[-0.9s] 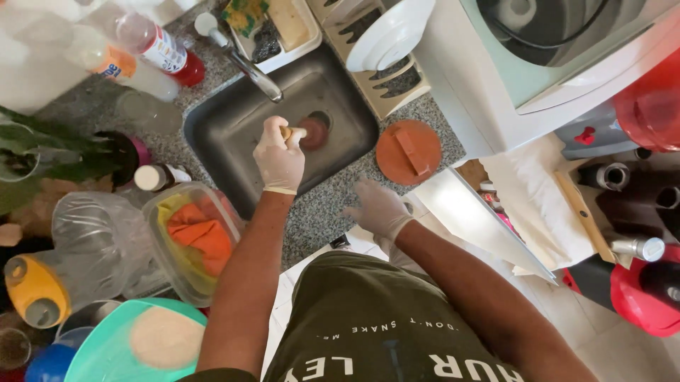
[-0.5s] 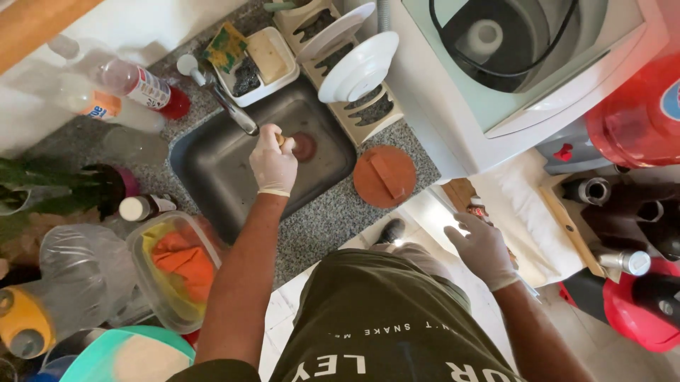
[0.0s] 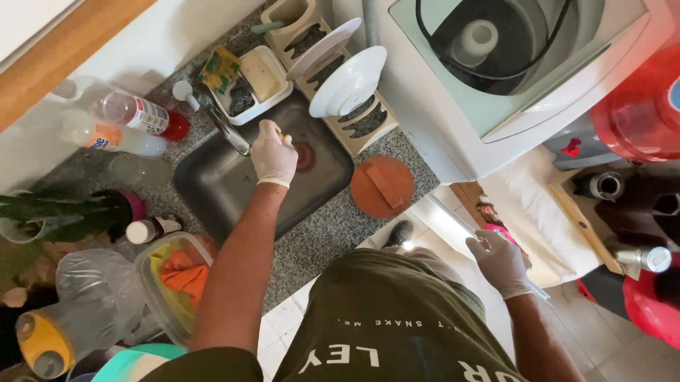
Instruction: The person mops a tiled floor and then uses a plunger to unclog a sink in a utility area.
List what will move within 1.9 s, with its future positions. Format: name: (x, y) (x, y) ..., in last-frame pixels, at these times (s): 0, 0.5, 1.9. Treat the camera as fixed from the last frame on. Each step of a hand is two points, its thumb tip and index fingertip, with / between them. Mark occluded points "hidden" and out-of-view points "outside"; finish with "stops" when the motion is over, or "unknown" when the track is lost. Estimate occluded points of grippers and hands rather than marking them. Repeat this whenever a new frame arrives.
right hand: (468, 241)/(478, 232) (471, 254)/(480, 248) (470, 260)/(479, 252)

